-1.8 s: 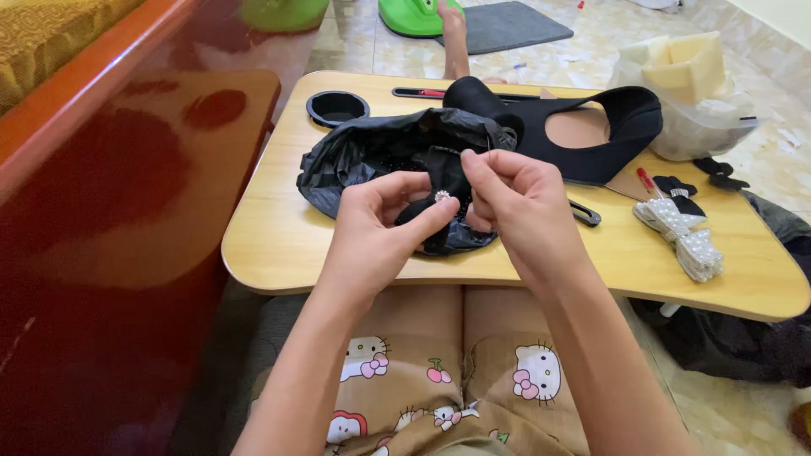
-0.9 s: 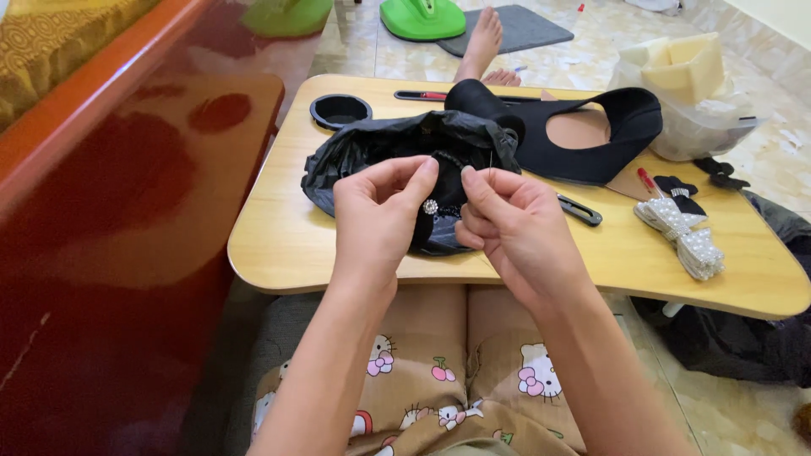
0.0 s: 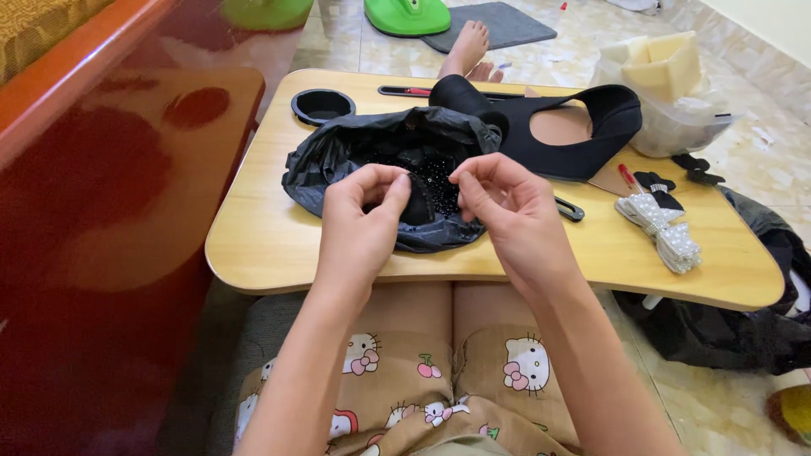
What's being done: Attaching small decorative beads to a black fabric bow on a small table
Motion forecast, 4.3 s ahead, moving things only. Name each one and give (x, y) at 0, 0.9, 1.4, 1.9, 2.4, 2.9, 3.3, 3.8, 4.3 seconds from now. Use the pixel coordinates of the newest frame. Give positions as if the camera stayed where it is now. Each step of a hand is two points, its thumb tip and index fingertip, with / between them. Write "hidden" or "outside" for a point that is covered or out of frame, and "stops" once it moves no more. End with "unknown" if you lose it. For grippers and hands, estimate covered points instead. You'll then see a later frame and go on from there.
black fabric bow with rhinestone center: (411, 205) (413, 215) (416, 219) (419, 222) (443, 218) (440, 220) (414, 222) stops
thin sewing needle with thread: (446, 177) (445, 192) (443, 194) (441, 194) (451, 179) (451, 180) (461, 193) (455, 202) (455, 205)
left hand: (403, 184)/(418, 179) (430, 196)/(440, 201) (430, 199)/(441, 206) (426, 201)/(442, 202) (441, 191)/(452, 188) (439, 193)/(445, 188) (442, 212)/(447, 211) stops
right hand: (459, 175)/(454, 171) (453, 177)/(451, 185) (449, 182)/(450, 188) (440, 184)/(443, 191) (454, 184)/(455, 184) (455, 182)/(457, 179) (462, 174)/(465, 179) (459, 187)/(461, 193) (457, 188)/(459, 198)

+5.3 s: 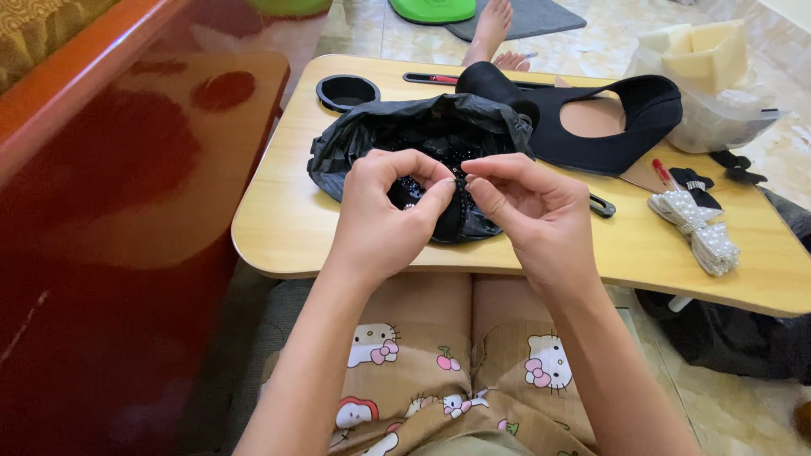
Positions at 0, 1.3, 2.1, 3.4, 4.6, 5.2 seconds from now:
black fabric bow with rhinestone center: (426, 206) (292, 191) (284, 213) stops
thin sewing needle with thread: (461, 179) (733, 146) (457, 185) (422, 206) (417, 201) (493, 136)
left hand: (444, 187)/(449, 187) (290, 186)/(285, 192) (387, 198)/(397, 188) (380, 213)/(402, 210) (381, 211)/(403, 207) (502, 158)/(496, 156)
right hand: (468, 184)/(467, 167) (737, 151)/(725, 153) (469, 183)/(467, 176) (444, 216)/(433, 204) (438, 208)/(429, 200) (501, 119)/(504, 113)

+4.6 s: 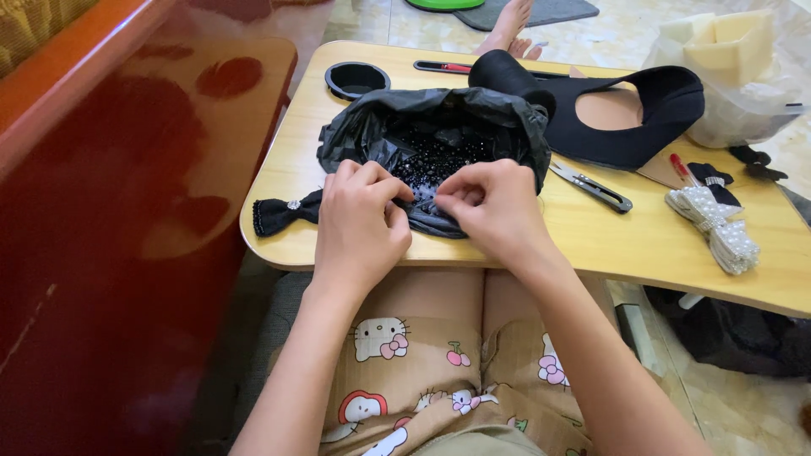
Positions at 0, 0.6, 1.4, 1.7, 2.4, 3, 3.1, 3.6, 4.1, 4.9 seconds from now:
thin sewing needle with thread: (427, 198) (508, 130) (442, 196) (442, 197) (436, 194) (441, 214) (442, 214) (447, 213) (442, 213) (450, 168)
left hand: (390, 207)/(413, 203) (516, 154)/(509, 151) (402, 204)/(423, 201) (407, 200)/(418, 208) (402, 198)/(419, 206) (402, 204)/(420, 213) (401, 204)/(419, 214) (402, 204)/(415, 215) (402, 203)/(415, 213) (397, 201)/(408, 201)
right hand: (449, 205)/(439, 196) (517, 113)/(520, 107) (462, 209)/(455, 199) (463, 206)/(453, 198) (454, 199)/(439, 184) (465, 223)/(454, 220) (465, 224)/(455, 220) (471, 221)/(461, 218) (462, 218)/(448, 213) (466, 184)/(457, 176)

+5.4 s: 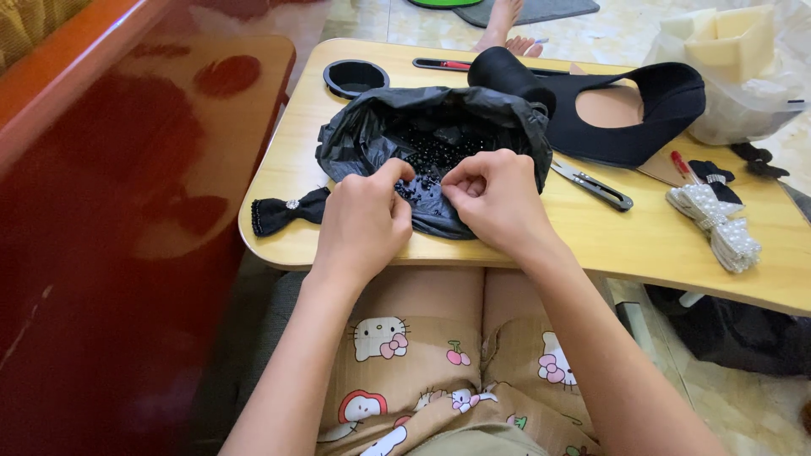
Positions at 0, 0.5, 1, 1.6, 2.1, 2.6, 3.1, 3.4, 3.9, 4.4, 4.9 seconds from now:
right hand: (455, 195)/(444, 189) (450, 193)/(437, 186) (447, 189)/(436, 181) (444, 186)/(426, 174) (457, 195)/(449, 188) (455, 195)/(445, 191) (454, 195)/(444, 191) (455, 196)/(446, 191) (453, 194)/(444, 190) (447, 191)/(438, 185) (447, 191)/(436, 185)

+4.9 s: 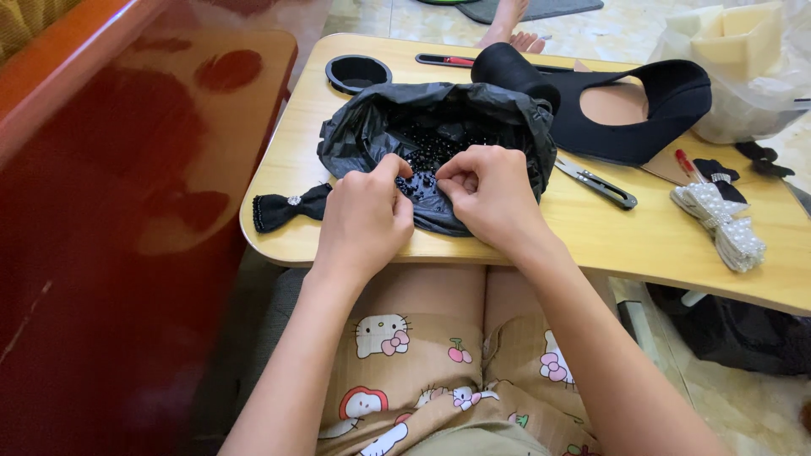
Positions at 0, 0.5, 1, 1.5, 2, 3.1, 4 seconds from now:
black fabric bow with rhinestone center: (294, 204) (294, 204) (294, 204) (294, 204) (294, 204) (294, 204) (386, 204)
thin sewing needle with thread: (428, 177) (431, 170) (515, 128) (520, 123) hidden (666, 134) hidden
left hand: (390, 197)/(405, 178) (396, 195)/(400, 176) (485, 129)/(496, 121) (530, 145)/(530, 135) (464, 175)/(459, 181) (406, 137)/(397, 135) (420, 169)/(413, 178)
right hand: (449, 188)/(438, 181) (450, 178)/(440, 175) (525, 149)/(508, 129) (535, 145)/(527, 148) (609, 135)/(596, 127) (678, 138)/(662, 149) (663, 151)/(670, 140)

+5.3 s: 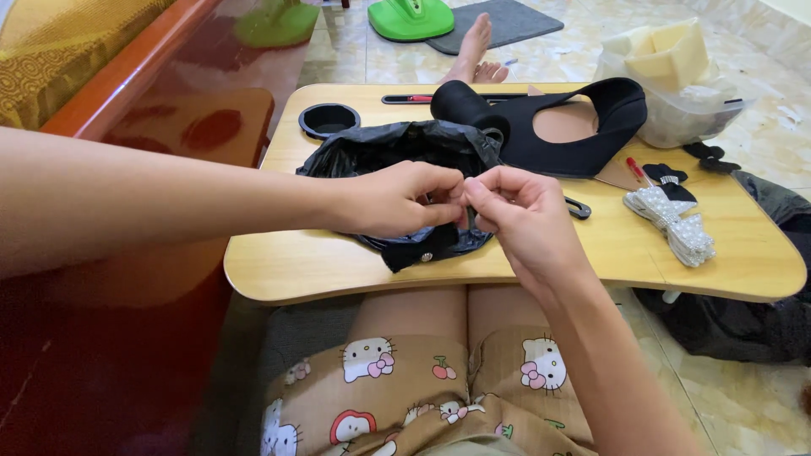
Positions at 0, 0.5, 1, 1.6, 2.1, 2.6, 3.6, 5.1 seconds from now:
black fabric bow with rhinestone center: (423, 252) (424, 235) (413, 211) (446, 211) (478, 217) (488, 227) stops
left hand: (455, 212)/(454, 221) (450, 224)/(452, 221) (407, 216)/(413, 211) (454, 196)/(459, 181) (467, 187)/(474, 185) (473, 205)/(479, 188) (483, 198)/(486, 188) (482, 190)/(488, 184)
right hand: (461, 179)/(457, 191) (482, 175)/(475, 190) (466, 192)/(463, 207) (496, 188)/(490, 179) (497, 190)/(491, 179) (497, 195)/(503, 182) (507, 196)/(511, 184) (505, 188)/(516, 170)

